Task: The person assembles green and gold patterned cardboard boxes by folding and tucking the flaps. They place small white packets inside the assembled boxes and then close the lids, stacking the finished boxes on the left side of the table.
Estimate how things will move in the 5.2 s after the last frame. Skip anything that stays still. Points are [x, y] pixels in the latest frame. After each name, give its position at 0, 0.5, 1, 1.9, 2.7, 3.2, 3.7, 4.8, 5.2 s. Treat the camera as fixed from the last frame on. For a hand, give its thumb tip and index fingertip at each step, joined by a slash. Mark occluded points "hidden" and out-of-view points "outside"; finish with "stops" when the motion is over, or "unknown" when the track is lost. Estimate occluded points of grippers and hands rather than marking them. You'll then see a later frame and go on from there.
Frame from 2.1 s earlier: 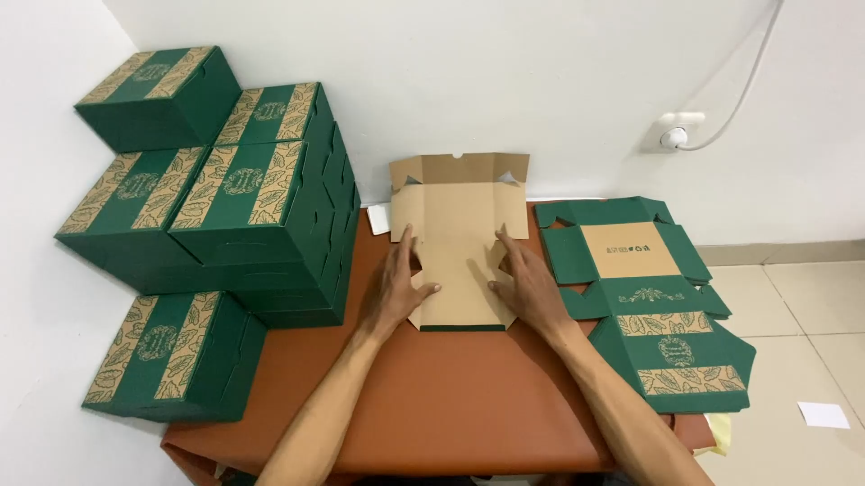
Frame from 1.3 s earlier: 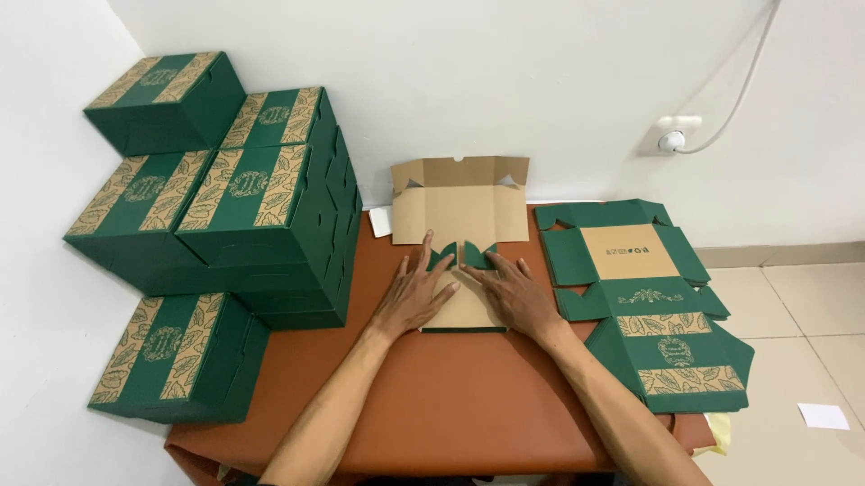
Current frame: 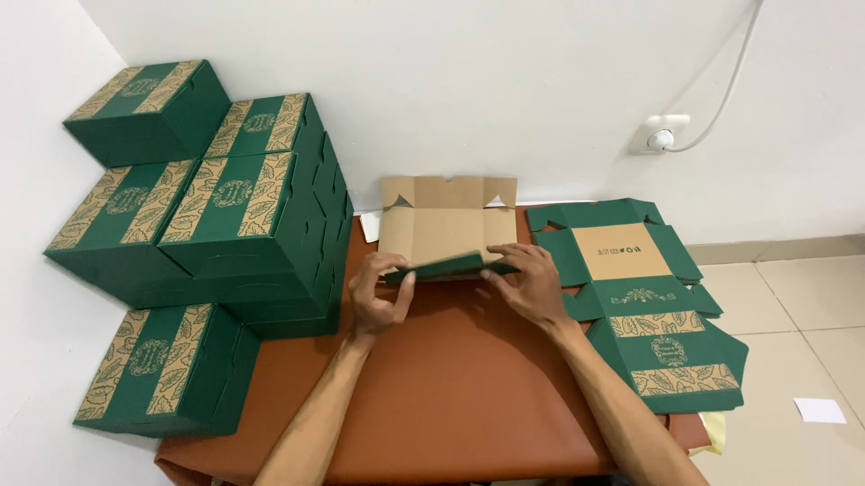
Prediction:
green and gold cardboard box: [449, 243] [465, 258] [458, 284] [459, 286] [460, 287] [455, 286] [456, 277] [456, 293] [457, 293]
left hand: [412, 273]/[406, 265] [429, 277]/[397, 228] [427, 294]/[405, 263] [429, 291]/[400, 258] [434, 290]/[402, 259] [427, 296]/[402, 253] [425, 288]/[412, 252] [442, 320]/[445, 303] [469, 327]/[461, 285]
right hand: [486, 271]/[490, 268] [519, 241]/[522, 260] [493, 271]/[512, 243] [481, 289]/[502, 267] [487, 279]/[502, 266] [492, 276]/[500, 261] [492, 271]/[504, 244] [474, 308]/[473, 295] [463, 312]/[456, 283]

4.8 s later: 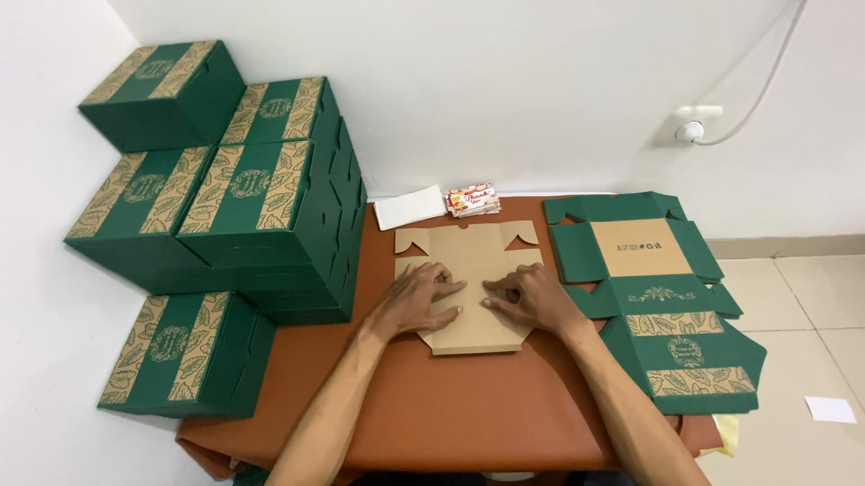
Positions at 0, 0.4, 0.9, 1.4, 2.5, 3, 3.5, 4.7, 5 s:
green and gold cardboard box: [469, 286] [470, 286] [470, 286] [467, 287] [458, 342] [456, 354] [463, 318] [473, 308] [474, 307]
left hand: [454, 313]/[457, 295] [481, 321]/[474, 278] [489, 319]/[480, 280] [486, 313]/[479, 280] [456, 366]/[470, 314] [442, 324]/[488, 303] [421, 279]/[431, 270] [461, 295]/[454, 288] [433, 275]/[422, 284]
right hand: [487, 302]/[486, 288] [475, 305]/[469, 275] [486, 280]/[485, 247] [478, 283]/[475, 259] [485, 282]/[487, 269] [494, 313]/[469, 284] [505, 270]/[515, 258] [492, 293]/[489, 289] [504, 312]/[491, 298]

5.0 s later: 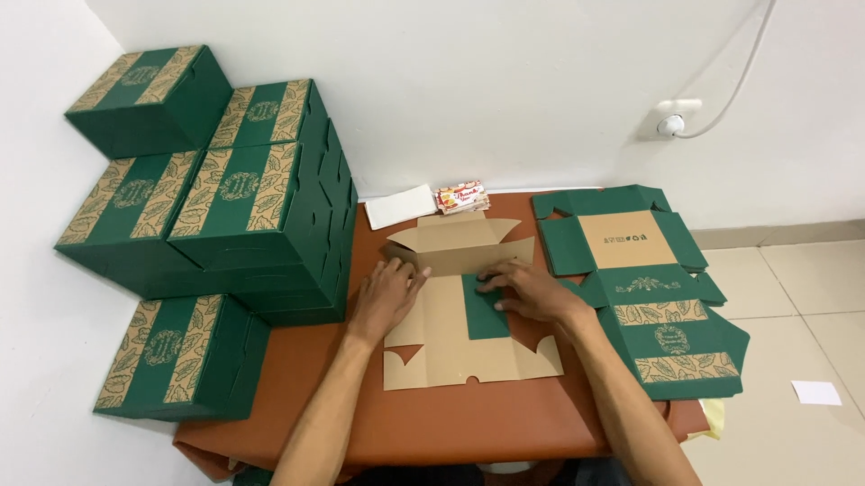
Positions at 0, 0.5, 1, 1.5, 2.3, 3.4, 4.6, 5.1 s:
green and gold cardboard box: [466, 302] [465, 302] [462, 299] [460, 297] [460, 295] [459, 293] [459, 278] [459, 279]
left hand: [425, 272]/[414, 281] [430, 264]/[427, 273] [425, 305]/[423, 299] [447, 321]/[450, 272] [365, 338]/[392, 312] [450, 338]/[448, 335] [411, 299]/[396, 303] [406, 300]/[395, 303]
right hand: [496, 306]/[483, 293] [476, 307]/[482, 291] [475, 316]/[460, 292] [481, 340]/[465, 291] [553, 353]/[511, 285] [500, 360]/[473, 304] [523, 311]/[489, 276] [506, 301]/[508, 286]

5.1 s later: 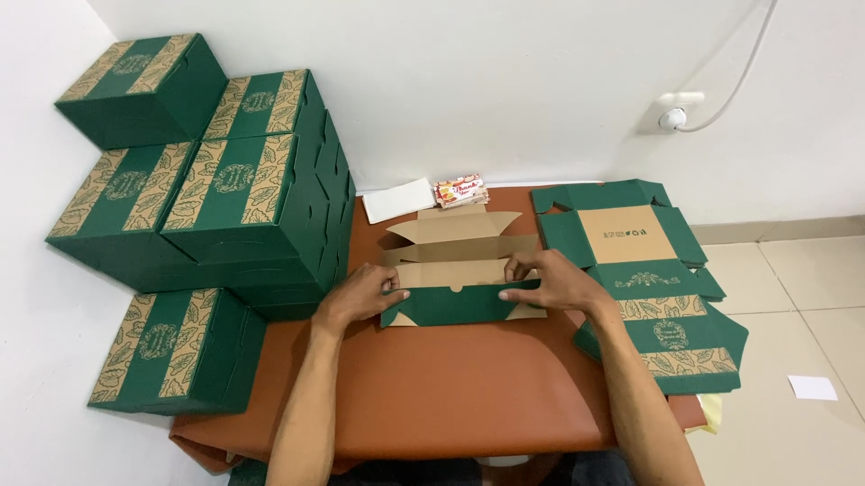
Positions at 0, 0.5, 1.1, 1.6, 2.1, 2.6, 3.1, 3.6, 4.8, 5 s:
green and gold cardboard box: [457, 273] [457, 272] [469, 297] [505, 264] [499, 263] [503, 263] [507, 256] [507, 257] [491, 245] [491, 246]
left hand: [404, 294]/[393, 296] [461, 315]/[465, 287] [439, 354]/[459, 332] [429, 302]/[431, 304] [414, 297]/[417, 296] [440, 331]/[449, 303] [456, 296]/[453, 290] [452, 302]/[451, 281] [439, 264]/[437, 265] [435, 260]/[431, 262]
right hand: [504, 296]/[506, 281] [493, 292]/[495, 263] [506, 266]/[500, 260] [604, 221]/[612, 196] [525, 358]/[483, 300] [497, 284]/[498, 290] [487, 287]/[482, 285] [474, 293]/[471, 289] [565, 257]/[528, 252] [561, 281]/[517, 255]

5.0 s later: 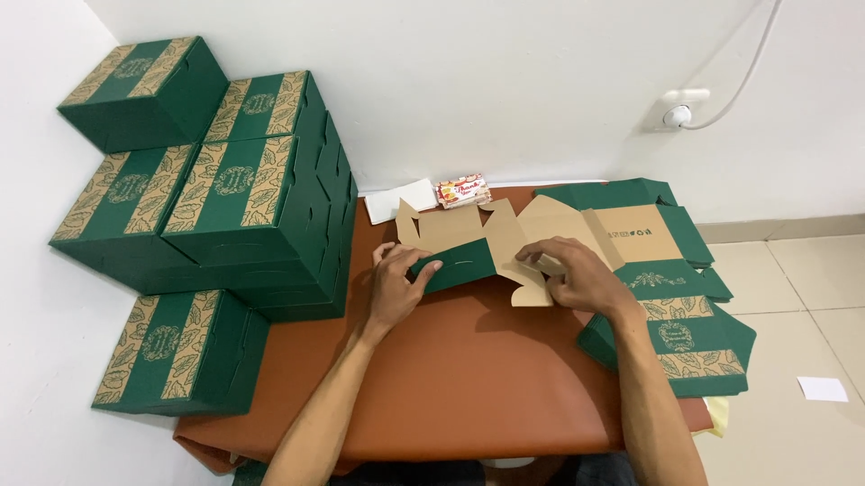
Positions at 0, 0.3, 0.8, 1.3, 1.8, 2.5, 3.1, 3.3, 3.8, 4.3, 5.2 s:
green and gold cardboard box: [493, 247] [491, 246] [484, 247] [483, 246] [480, 246] [480, 247] [465, 321] [462, 317] [439, 274] [441, 273] [431, 257]
left hand: [437, 261]/[433, 263] [436, 262]/[435, 264] [448, 289]/[449, 287] [452, 289]/[451, 289] [452, 290]/[450, 290] [463, 296]/[458, 292] [450, 307]/[456, 290] [454, 332]/[460, 316] [448, 308]/[438, 282] [469, 362]/[468, 300] [442, 287]/[458, 270]
right hand: [564, 282]/[519, 256] [550, 292]/[511, 266] [495, 273]/[490, 267] [487, 282]/[486, 277] [480, 290]/[483, 282] [470, 292]/[477, 295] [504, 278]/[478, 266] [508, 247]/[503, 236] [504, 304]/[499, 320] [507, 275]/[529, 293] [483, 291]/[499, 289]

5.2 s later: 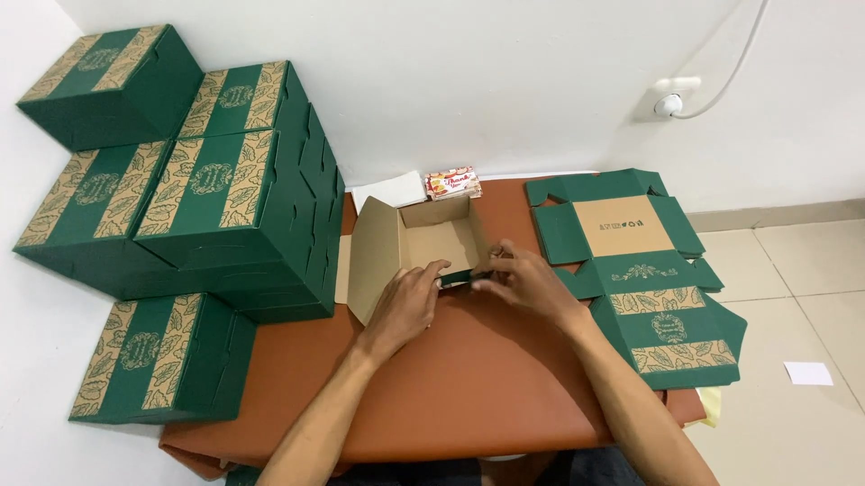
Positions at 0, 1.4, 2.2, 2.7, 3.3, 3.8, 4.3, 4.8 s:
green and gold cardboard box: [422, 254] [430, 249] [474, 295] [481, 302] [480, 300] [481, 296] [473, 294] [471, 290]
small red and white thank-you card: [451, 181] [451, 181] [451, 181] [451, 181] [451, 181] [462, 178] [451, 181] [464, 300]
left hand: [434, 285]/[449, 267] [439, 279]/[431, 275] [436, 324]/[447, 337] [406, 269]/[433, 274] [417, 237]/[424, 221] [446, 193]/[457, 183] [441, 191]/[445, 185] [472, 293]/[464, 293]
right hand: [476, 287]/[492, 285] [480, 284]/[487, 269] [521, 228]/[512, 243] [516, 229]/[521, 237] [522, 225]/[519, 236] [525, 229]/[508, 233] stops

